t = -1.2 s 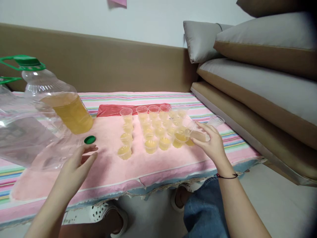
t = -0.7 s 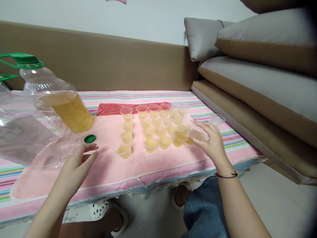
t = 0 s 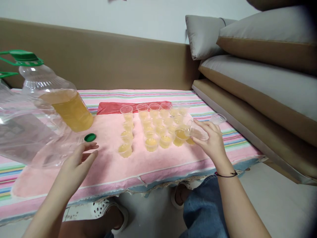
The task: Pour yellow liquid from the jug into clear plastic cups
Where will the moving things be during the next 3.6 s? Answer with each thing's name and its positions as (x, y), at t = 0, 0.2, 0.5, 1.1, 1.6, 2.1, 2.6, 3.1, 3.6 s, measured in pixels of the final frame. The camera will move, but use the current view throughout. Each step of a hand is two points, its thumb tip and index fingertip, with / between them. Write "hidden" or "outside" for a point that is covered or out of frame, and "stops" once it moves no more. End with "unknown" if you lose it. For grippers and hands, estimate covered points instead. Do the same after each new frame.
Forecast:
clear plastic cup: (197, 133) (197, 133) (196, 132) (197, 130) (191, 130) (178, 130) (173, 130) (177, 131) (182, 133)
right hand: (191, 135)/(193, 121) (192, 135)/(193, 121) (192, 135)/(193, 121) (191, 133)/(196, 119) (185, 134)/(191, 121) (178, 135)/(175, 124) (180, 132)/(168, 126) (182, 133)/(173, 127) (186, 135)/(178, 129)

